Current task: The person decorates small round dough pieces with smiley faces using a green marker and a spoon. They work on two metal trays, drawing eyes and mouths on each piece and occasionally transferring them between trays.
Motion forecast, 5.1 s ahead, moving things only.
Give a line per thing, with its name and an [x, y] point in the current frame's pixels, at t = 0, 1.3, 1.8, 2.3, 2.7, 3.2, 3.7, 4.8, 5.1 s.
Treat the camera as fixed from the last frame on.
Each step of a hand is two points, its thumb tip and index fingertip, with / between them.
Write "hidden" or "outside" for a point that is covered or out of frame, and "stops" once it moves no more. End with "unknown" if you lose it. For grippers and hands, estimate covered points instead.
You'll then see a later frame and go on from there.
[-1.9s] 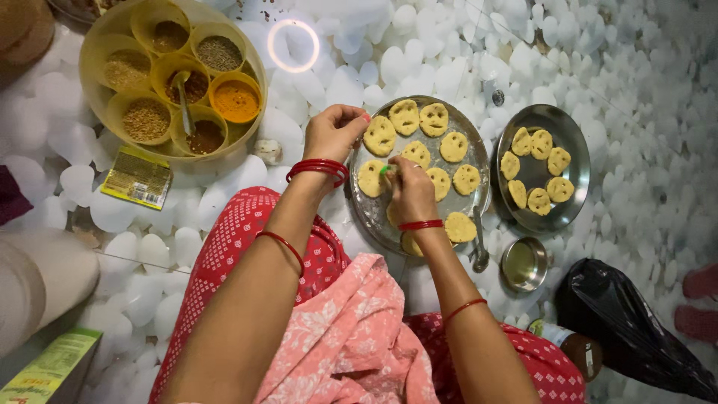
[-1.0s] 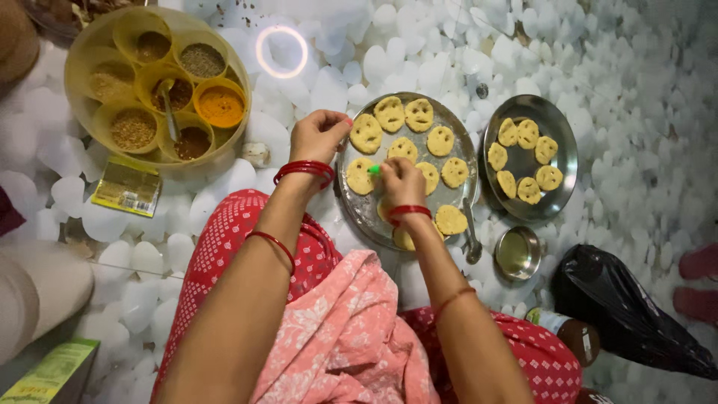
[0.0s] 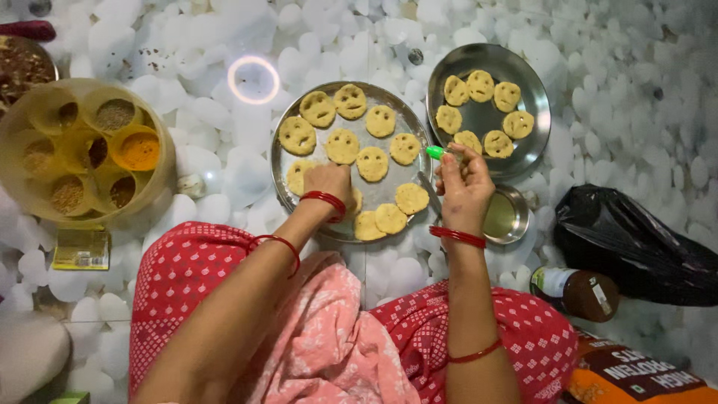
small green marker: [438, 153] [348, 178] [345, 177] [342, 176] [349, 181] [367, 179] [387, 177] [399, 230] [378, 247]
round yellow dough piece: [351, 200] [338, 190] stops
left hand: [348, 190]/[342, 179] [313, 161]/[303, 150] [311, 166]/[304, 155] [308, 165]/[300, 154] [308, 164]/[300, 155] [309, 164]/[301, 154] [337, 173]/[329, 161] [319, 171]/[309, 160] [309, 162]/[299, 153]
right hand: [447, 156]/[450, 147] [351, 183]/[352, 170] [351, 183]/[347, 176] [351, 169]/[357, 161] [358, 180]/[360, 169] [361, 180]/[362, 172] [399, 180]/[403, 169] [397, 233]/[410, 225] [379, 253]/[386, 232]

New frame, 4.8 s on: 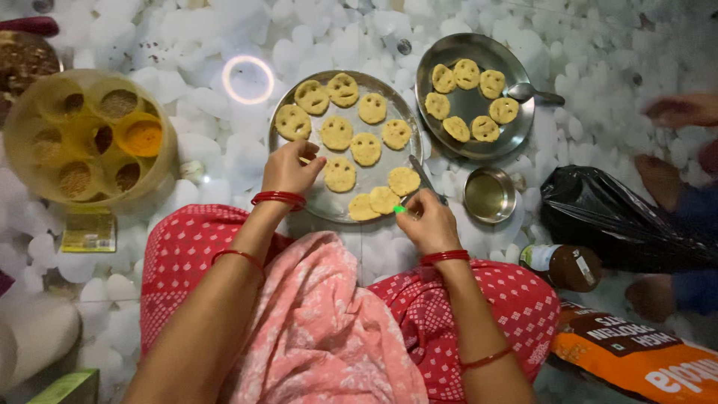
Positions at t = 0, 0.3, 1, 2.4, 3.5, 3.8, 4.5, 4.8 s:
small green marker: [401, 209] [384, 226] [394, 177] [376, 197] stops
steel spoon: [426, 181] [426, 181] [426, 181] [371, 146] [340, 138] stops
left hand: [323, 158]/[313, 149] [312, 150]/[303, 143] [311, 145]/[304, 140] [309, 108]/[300, 100] [332, 149]/[331, 144] [333, 152]/[332, 146] stops
right hand: [399, 214]/[411, 205] [383, 234]/[389, 214] [387, 189]/[394, 172] [390, 159]/[381, 149] [355, 149]/[357, 149] [357, 148]/[356, 148] stops

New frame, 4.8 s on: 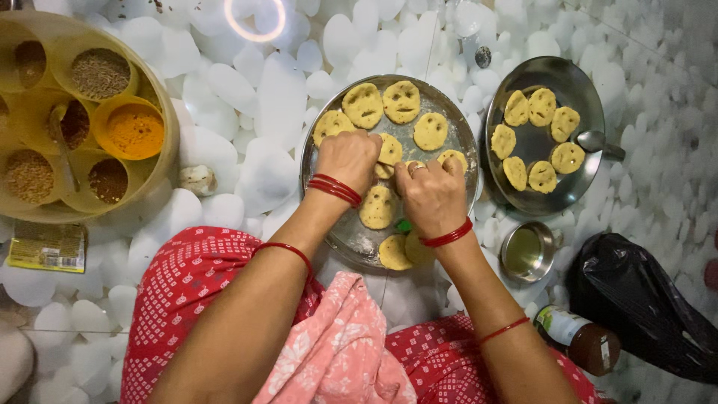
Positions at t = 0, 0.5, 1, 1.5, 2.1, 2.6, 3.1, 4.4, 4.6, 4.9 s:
steel spoon: [392, 167] [391, 168] [393, 171] [390, 171] [400, 174] [402, 174] [402, 173] [547, 222] [502, 213] [455, 208]
left hand: [366, 161]/[367, 153] [367, 164]/[366, 153] [367, 161]/[366, 152] [365, 165]/[365, 153] [347, 150]/[349, 136] [357, 156]/[357, 138] [359, 157]/[357, 138] [372, 183]/[364, 164] [388, 200]/[381, 180] [401, 223]/[404, 208]
right hand: [405, 179]/[400, 167] [404, 180]/[401, 170] [402, 180]/[402, 175] [401, 183]/[397, 172] [416, 188]/[408, 176] [412, 186]/[411, 181] [412, 188]/[410, 180] [535, 228]/[541, 211] [505, 224]/[503, 211] [458, 214]/[456, 219]

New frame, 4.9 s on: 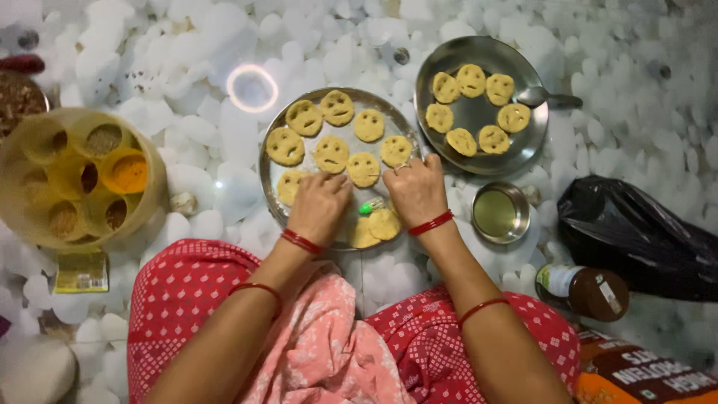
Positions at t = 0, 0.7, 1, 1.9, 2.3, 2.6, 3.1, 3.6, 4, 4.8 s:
steel spoon: [385, 174] [370, 174] [377, 172] [379, 179] [374, 180] [371, 179] [375, 178] stops
right hand: [393, 180]/[394, 185] [383, 177]/[382, 180] [389, 183]/[384, 172] [396, 187]/[394, 188] stops

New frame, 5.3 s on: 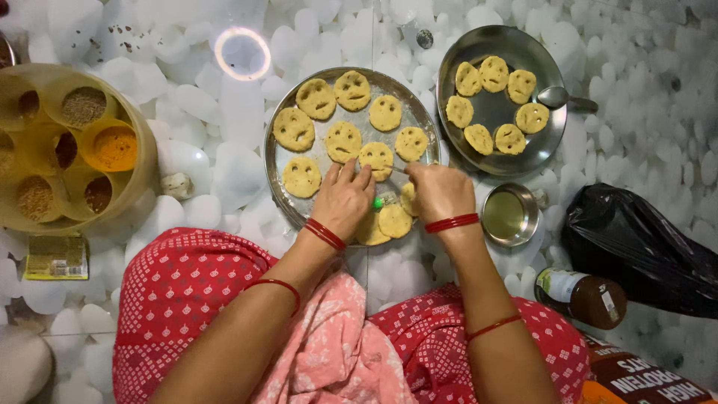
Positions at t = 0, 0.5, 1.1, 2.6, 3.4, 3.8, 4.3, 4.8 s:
steel spoon: [405, 172] [403, 175] [401, 131] [399, 133] [400, 133] [404, 131] [423, 164] [418, 159]
left hand: [363, 195]/[367, 177] [364, 195]/[368, 177] [367, 146]/[368, 129] [374, 143]/[374, 127] [372, 144]/[375, 126] [372, 142]/[375, 125] [385, 167]/[392, 150] [392, 167]/[397, 150]
right hand: [414, 186]/[410, 177] [417, 183]/[413, 178] [417, 141]/[415, 138] [412, 146]/[409, 137] [414, 146]/[410, 136] [419, 146]/[415, 136] [434, 171]/[432, 167] [430, 169]/[428, 164]

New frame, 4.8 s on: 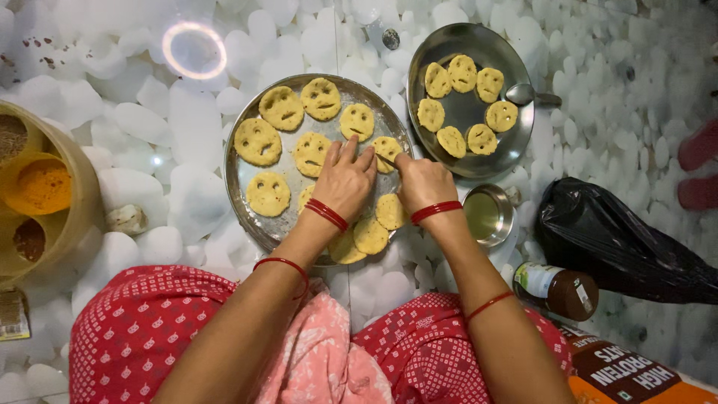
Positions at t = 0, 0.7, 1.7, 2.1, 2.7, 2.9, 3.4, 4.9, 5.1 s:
steel spoon: [393, 164] [390, 165] [388, 170] [390, 170] [419, 175] [410, 190] [330, 215] [324, 208] [324, 207]
left hand: [365, 174]/[370, 155] [368, 181]/[370, 164] [365, 182]/[365, 162] [363, 184]/[366, 162] [344, 162]/[341, 142] [277, 145]/[267, 129] [292, 212]/[282, 201] [303, 214]/[294, 196] [301, 212]/[294, 195]
right hand: [406, 174]/[403, 168] [406, 177]/[402, 171] [402, 181]/[400, 174] [405, 184]/[399, 174] [424, 185]/[426, 176] [418, 201]/[418, 191] [347, 230]/[348, 222] [343, 221]/[340, 215] [345, 220]/[341, 212]

